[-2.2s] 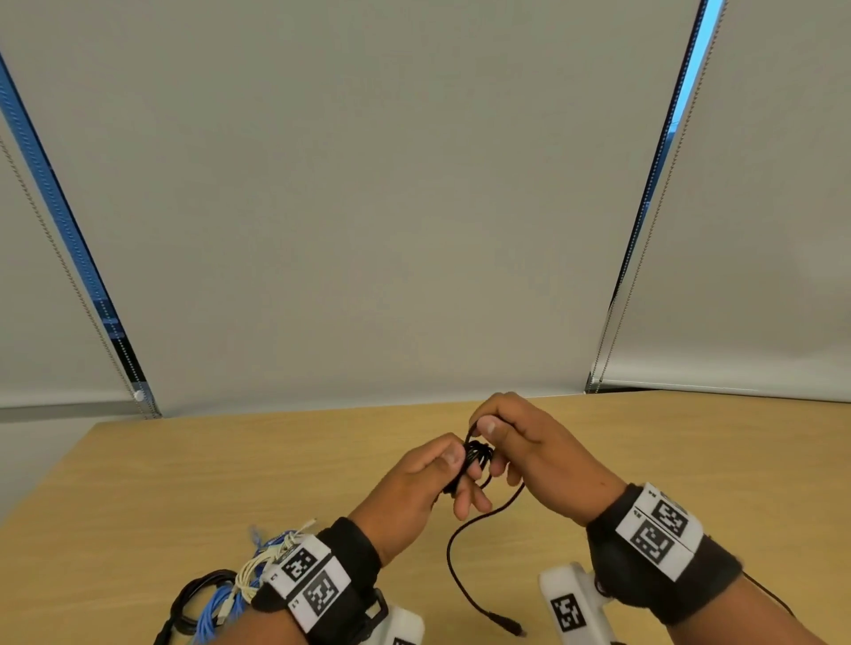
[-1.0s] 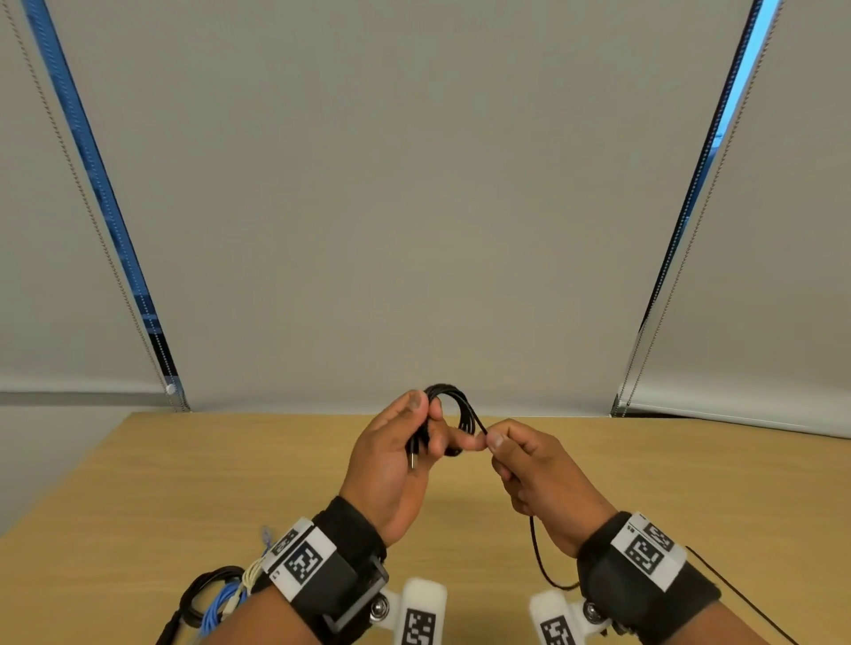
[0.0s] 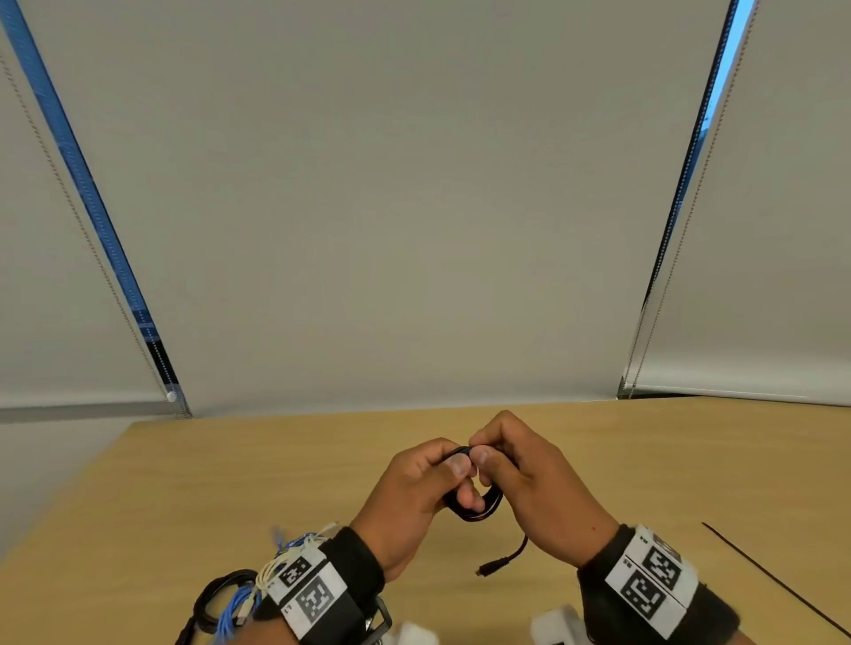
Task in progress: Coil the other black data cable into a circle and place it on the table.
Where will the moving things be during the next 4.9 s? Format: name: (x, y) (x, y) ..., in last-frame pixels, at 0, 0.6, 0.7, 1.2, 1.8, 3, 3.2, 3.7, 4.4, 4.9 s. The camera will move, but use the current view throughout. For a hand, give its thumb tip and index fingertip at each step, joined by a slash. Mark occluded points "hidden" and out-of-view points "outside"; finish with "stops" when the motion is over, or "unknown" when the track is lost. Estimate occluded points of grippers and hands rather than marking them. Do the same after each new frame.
thin black data cable: (475, 487) (461, 493) (461, 495) (476, 458) (522, 438) (499, 434) (523, 442) (507, 429) (489, 445) (474, 456)
left hand: (465, 459)/(477, 476) (452, 467)/(463, 479) (455, 469)/(462, 481) (463, 436)/(474, 448) (507, 437)/(525, 429) (475, 423)/(493, 434) (500, 429)/(515, 436) (482, 413)/(502, 423) (462, 436)/(469, 421) (452, 444)/(464, 444)
right hand: (478, 448)/(476, 456) (465, 453)/(467, 465) (469, 453)/(466, 462) (485, 460)/(480, 472) (528, 463)/(504, 435) (545, 416)/(536, 407) (549, 426)/(550, 425) (542, 432)/(500, 441) (536, 487)/(505, 465) (521, 475)/(495, 469)

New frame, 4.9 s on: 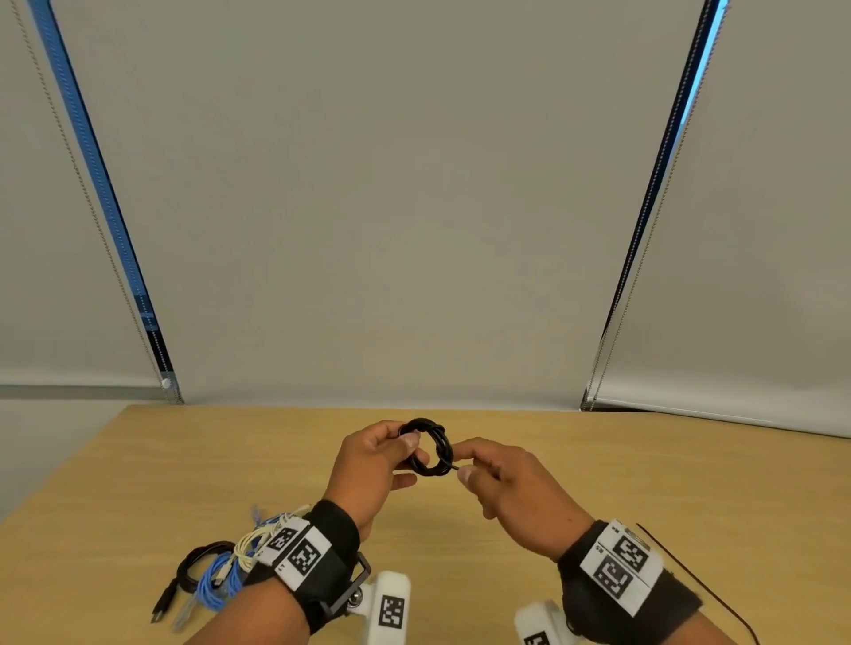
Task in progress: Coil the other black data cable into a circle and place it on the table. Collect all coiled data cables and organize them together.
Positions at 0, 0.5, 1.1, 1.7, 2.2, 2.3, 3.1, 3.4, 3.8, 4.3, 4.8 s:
thin black data cable: (427, 447) (318, 557) (195, 603) (297, 565) (350, 531) (346, 521) (272, 500) (272, 508) (308, 511) (297, 495) (283, 530)
small white coiled cable: hidden hidden (271, 540) (361, 514) (374, 518) (365, 513) (293, 503) (295, 511) (316, 487) (307, 498) (293, 522)
cream coiled cable: (262, 541) (262, 541) (262, 541) (348, 527) (352, 526) (352, 526) (358, 525) (374, 513) (329, 480) (321, 499) (311, 523)
off-white coiled cable: hidden hidden hidden (353, 524) hidden hidden hidden hidden hidden (411, 549) (416, 549)
left hand: (410, 436)/(421, 437) (314, 544)/(315, 565) (186, 586)/(216, 583) (302, 545)/(318, 545) (360, 513)/(360, 533) (360, 506)/(352, 525) (289, 509)/(282, 520) (294, 519)/(296, 507) (323, 493)/(327, 497) (323, 499)/(311, 521) (311, 522)/(311, 526)
right hand: (463, 464)/(441, 458) (364, 553)/(360, 565) (297, 525)/(304, 530) (376, 496)/(373, 504) (380, 504)/(377, 510) (372, 500)/(363, 508) (375, 533)/(364, 529) (380, 527)/(381, 520) (334, 506)/(339, 507) (360, 503)/(353, 509) (411, 563)/(425, 550)

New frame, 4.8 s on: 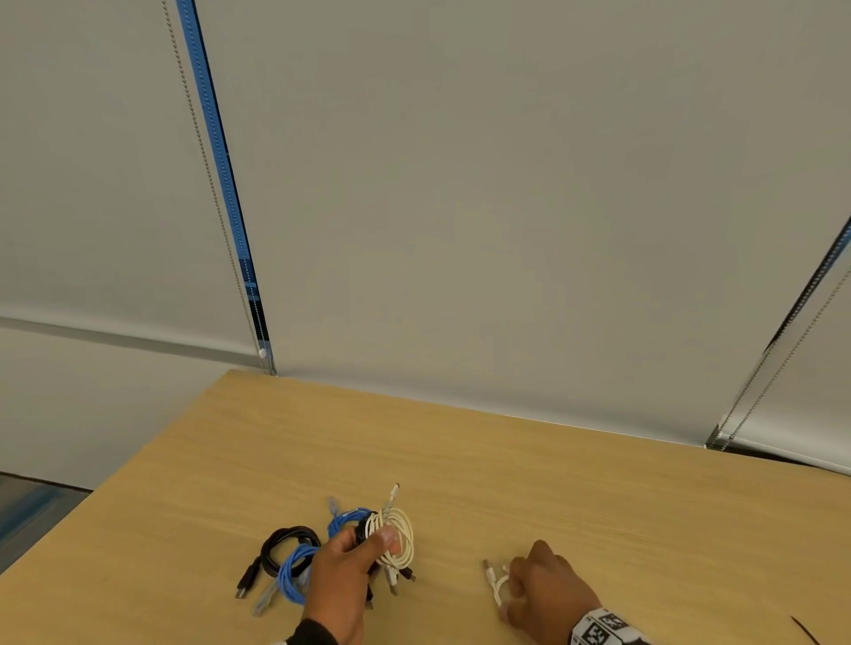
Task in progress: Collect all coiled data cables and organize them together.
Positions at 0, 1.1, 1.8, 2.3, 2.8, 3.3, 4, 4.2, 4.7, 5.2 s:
thin black data cable: (364, 537) (345, 569) (236, 561) (323, 543) (366, 553) (354, 562) (194, 569) (194, 578) (276, 563) (313, 570)
small white coiled cable: (375, 531) (354, 541) (249, 557) (335, 525) (377, 540) (364, 546) (204, 554) (204, 563) (286, 552) (322, 559)
cream coiled cable: (394, 536) (364, 543) (264, 563) (345, 524) (386, 539) (372, 545) (215, 548) (214, 557) (294, 548) (328, 555)
off-white coiled cable: (504, 588) (370, 548) (264, 562) (347, 527) (390, 544) (372, 546) (207, 550) (207, 559) (292, 549) (328, 557)
small blue network cable: (350, 523) (350, 523) (359, 532) (373, 524) (408, 529) (391, 532) (249, 541) (248, 551) (322, 546) (351, 544)
blue coiled network cable: (307, 576) (307, 576) (307, 576) (307, 576) (307, 576) (307, 576) (307, 576) (306, 624) (352, 571) (333, 586)
left hand: (393, 534)/(393, 539) (376, 552)/(383, 546) (267, 557)/(274, 551) (351, 536)/(361, 532) (362, 525)/(395, 530) (346, 533)/(375, 521) (244, 553)/(258, 531) (241, 562)/(253, 541) (328, 552)/(326, 535) (373, 567)/(371, 551)
right hand: (496, 601)/(511, 587) (377, 546)/(374, 547) (368, 551)/(367, 543) (373, 540)/(385, 571) (409, 545)/(418, 564) (394, 547)/(398, 565) (337, 567)/(341, 547) (348, 584)/(347, 582) (387, 525)/(372, 519) (371, 540)/(361, 523)

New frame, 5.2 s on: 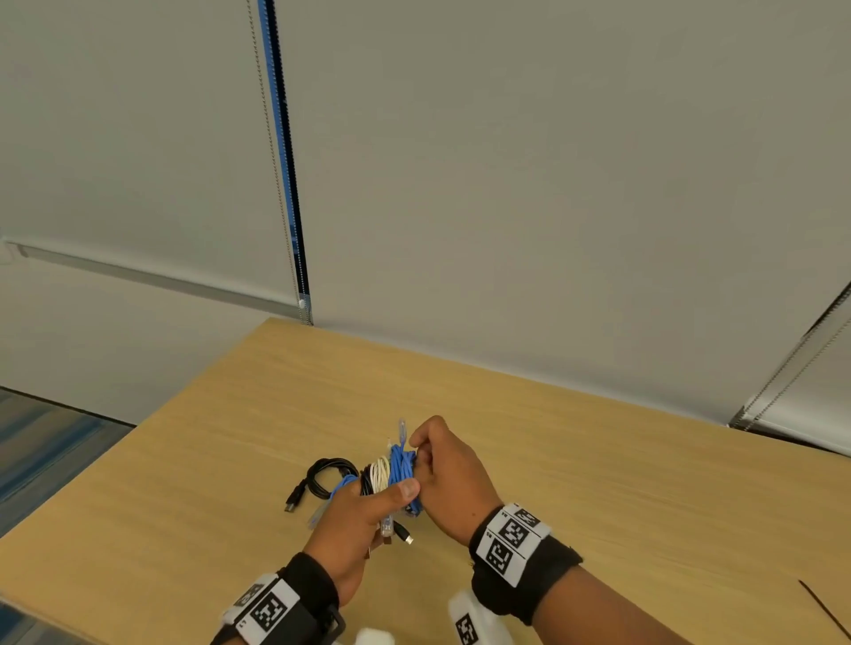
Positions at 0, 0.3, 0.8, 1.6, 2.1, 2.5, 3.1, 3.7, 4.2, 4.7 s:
thin black data cable: (367, 484) (320, 482) (260, 476) (301, 453) (358, 464) (348, 478) (236, 474) (273, 467) (403, 451) (470, 452)
thick black coiled cable: (330, 477) (330, 477) (330, 477) (330, 477) (330, 477) (330, 477) (322, 475) (383, 430) (472, 444) (551, 467)
small white coiled cable: (375, 476) (328, 474) (269, 467) (309, 445) (365, 457) (352, 462) (245, 466) (279, 460) (411, 446) (478, 450)
cream coiled cable: (380, 473) (333, 472) (275, 464) (314, 443) (371, 454) (356, 461) (249, 463) (285, 458) (414, 444) (482, 449)
off-white coiled cable: (386, 471) (339, 469) (280, 463) (318, 440) (375, 452) (360, 459) (253, 461) (289, 455) (418, 443) (486, 449)
small blue network cable: (398, 469) (352, 464) (296, 456) (331, 436) (386, 448) (366, 450) (265, 452) (297, 447) (427, 439) (496, 446)
blue coiled network cable: (410, 479) (366, 476) (306, 463) (347, 442) (400, 446) (377, 446) (271, 447) (306, 442) (447, 437) (522, 450)
blue coiled network cable: (343, 489) (341, 493) (337, 496) (424, 430) (412, 447) (389, 442) (290, 446) (322, 440) (454, 437) (528, 452)
left hand: (423, 484)/(416, 476) (380, 483)/(378, 475) (317, 469)/(316, 465) (353, 445)/(345, 436) (408, 469)/(405, 456) (402, 473)/(404, 464) (299, 482)/(307, 470) (331, 469)/(334, 462) (459, 460)/(454, 451) (524, 482)/(527, 477)
right hand: (418, 465)/(409, 451) (388, 452)/(372, 449) (348, 514)/(356, 492) (437, 455)/(428, 450) (420, 452)/(417, 454) (397, 452)/(396, 448) (344, 497)/(327, 486) (394, 440)/(397, 452) (468, 450)/(465, 460) (530, 465)/(537, 473)

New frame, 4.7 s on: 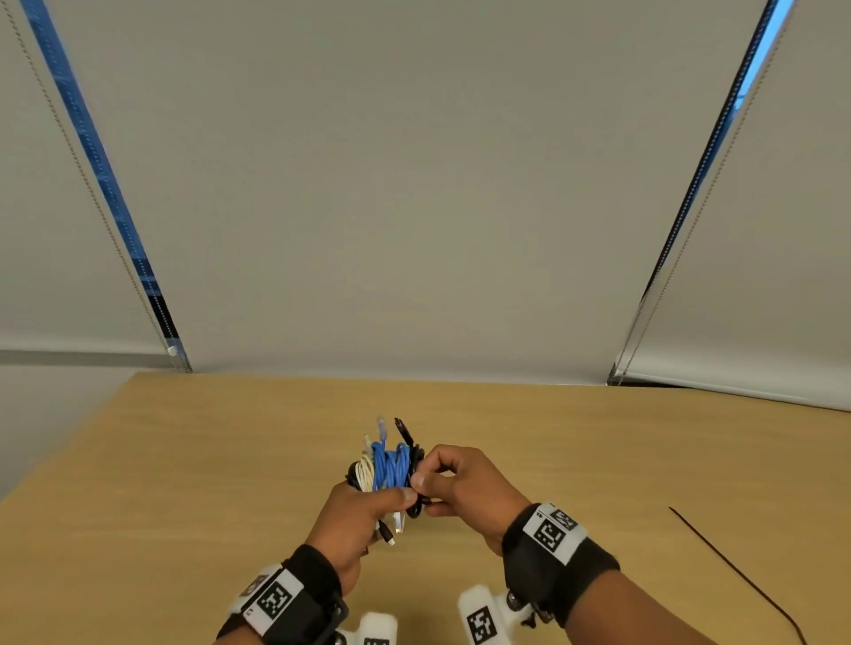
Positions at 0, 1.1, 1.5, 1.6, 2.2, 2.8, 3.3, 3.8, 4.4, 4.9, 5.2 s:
thin black data cable: (354, 479) (414, 481) (395, 483) (391, 485) (385, 484) (391, 519) (379, 495) (386, 488) (383, 504) (382, 504) (375, 501)
thick black coiled cable: (416, 479) (484, 489) (463, 488) (458, 490) (448, 491) (455, 501) (437, 494) (446, 497) (446, 497) (443, 505) (439, 518)
small white coiled cable: (362, 475) (422, 476) (403, 477) (399, 479) (393, 479) (402, 498) (392, 468) (400, 470) (393, 486) (395, 486) (386, 497)
cream coiled cable: (366, 472) (427, 474) (408, 475) (404, 477) (397, 477) (406, 496) (396, 465) (404, 467) (397, 483) (398, 483) (390, 497)
off-white coiled cable: (370, 471) (431, 472) (411, 474) (407, 476) (401, 475) (410, 493) (400, 464) (408, 466) (401, 482) (402, 482) (392, 503)
small blue network cable: (380, 465) (439, 469) (421, 470) (417, 472) (411, 473) (421, 489) (409, 470) (416, 479) (412, 486) (412, 492) (406, 514)
blue coiled network cable: (391, 468) (450, 473) (431, 473) (427, 475) (423, 476) (433, 495) (421, 477) (427, 485) (423, 491) (423, 498) (417, 518)
blue coiled network cable: (402, 467) (460, 472) (443, 471) (439, 473) (434, 475) (445, 491) (433, 475) (437, 482) (435, 488) (433, 495) (427, 517)
long black zip tie: (742, 575) (690, 539) (648, 542) (642, 546) (477, 489) (496, 562) (463, 549) (473, 544) (490, 560) (492, 568) (474, 565)
left hand: (412, 495)/(414, 488) (472, 503)/(471, 499) (451, 502)/(451, 501) (447, 505)/(447, 504) (446, 506)/(440, 504) (401, 473)/(429, 487) (384, 444)/(388, 479) (382, 484)/(404, 477) (387, 512)/(416, 501) (379, 506)/(404, 510) (366, 495)/(373, 518)
right hand: (413, 476)/(418, 483) (727, 581)/(712, 555) (666, 553)/(659, 542) (666, 553)/(657, 546) (488, 483)/(483, 489) (460, 516)/(442, 515) (438, 508)/(419, 500) (450, 512)/(428, 504) (444, 507)/(426, 510) (448, 519)/(426, 522) (454, 532)/(431, 536)

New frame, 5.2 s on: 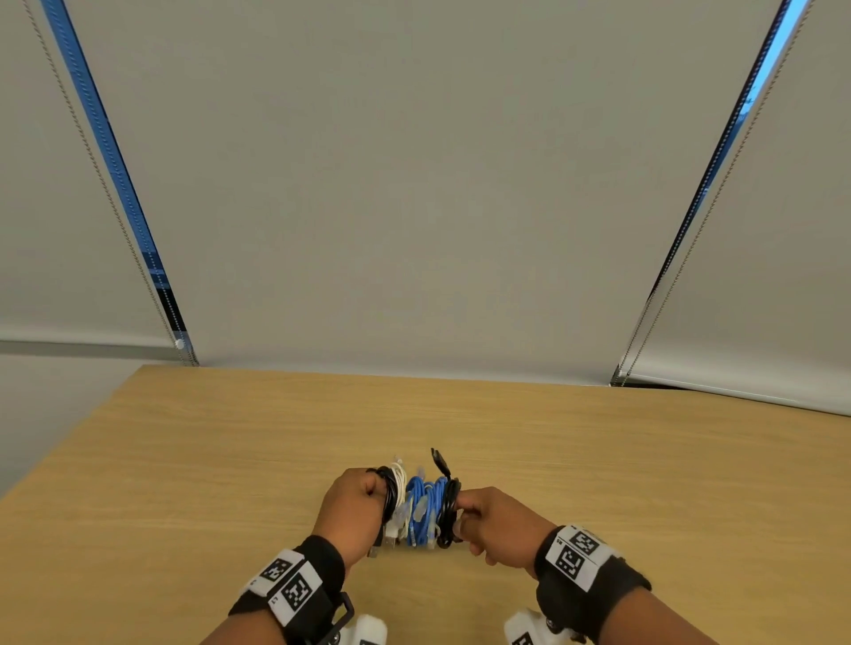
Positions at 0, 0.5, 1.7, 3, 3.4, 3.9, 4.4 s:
thin black data cable: (386, 495) (371, 479) (406, 512) (406, 511) (409, 518) (415, 509) hidden
thick black coiled cable: (448, 512) (450, 553) (459, 532) (460, 523) (465, 532) (461, 520) (451, 501)
small white coiled cable: (396, 491) (388, 529) (406, 534) (407, 531) (410, 538) (412, 534) (406, 528)
cream coiled cable: (400, 491) (394, 533) (414, 531) (415, 529) (418, 535) (420, 531) (411, 524)
off-white coiled cable: (403, 496) (399, 534) (420, 531) (421, 529) (425, 535) (427, 530) hidden
small blue network cable: (416, 508) (410, 550) (429, 535) (432, 529) (435, 534) (434, 528) (421, 524)
blue coiled network cable: (427, 512) (423, 554) (438, 535) (442, 529) (446, 533) (444, 524) (426, 522)
blue coiled network cable: (436, 511) (436, 554) (447, 532) (451, 527) (455, 530) (452, 522) (431, 519)
long black zip tie: (489, 558) (462, 554) (431, 467) (431, 466) (430, 476) (431, 466) (428, 461)
left hand: (376, 488)/(384, 511) (358, 481)/(366, 490) (415, 480)/(423, 475) (416, 474)/(427, 470) (424, 485)/(432, 468) (428, 471)/(435, 471) (416, 480)/(421, 479)
right hand: (464, 526)/(441, 530) (474, 539)/(468, 545) (436, 473)/(432, 471) (437, 467)/(433, 470) (432, 480)/(434, 481) (434, 456)/(443, 479) (437, 417)/(441, 439)

